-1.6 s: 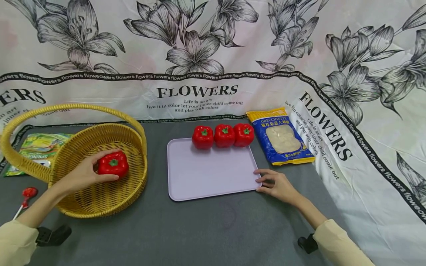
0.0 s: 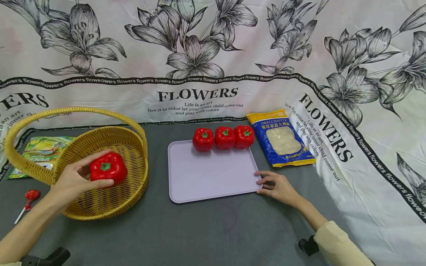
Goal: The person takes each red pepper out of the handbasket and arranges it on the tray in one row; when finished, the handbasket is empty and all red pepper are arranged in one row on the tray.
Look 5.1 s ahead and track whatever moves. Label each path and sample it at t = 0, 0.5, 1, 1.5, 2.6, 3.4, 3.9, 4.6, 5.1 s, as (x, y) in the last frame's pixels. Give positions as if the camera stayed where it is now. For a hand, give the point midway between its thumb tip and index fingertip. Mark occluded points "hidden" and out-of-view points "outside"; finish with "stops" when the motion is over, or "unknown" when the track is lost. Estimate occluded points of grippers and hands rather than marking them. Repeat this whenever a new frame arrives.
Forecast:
red bell pepper: (109, 170) (113, 170) (122, 169) (134, 167) (172, 154) (182, 150) (181, 149) stops
left hand: (117, 164) (118, 165) (126, 163) (140, 163) (178, 150) (188, 145) (187, 144) stops

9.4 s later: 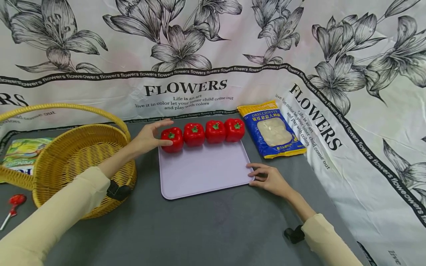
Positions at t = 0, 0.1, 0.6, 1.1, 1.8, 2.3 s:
left hand: (177, 133) (175, 132) (166, 140) (131, 149) (85, 144) (88, 138)
right hand: (251, 180) (251, 180) (251, 179) (251, 173) (244, 143) (223, 139)

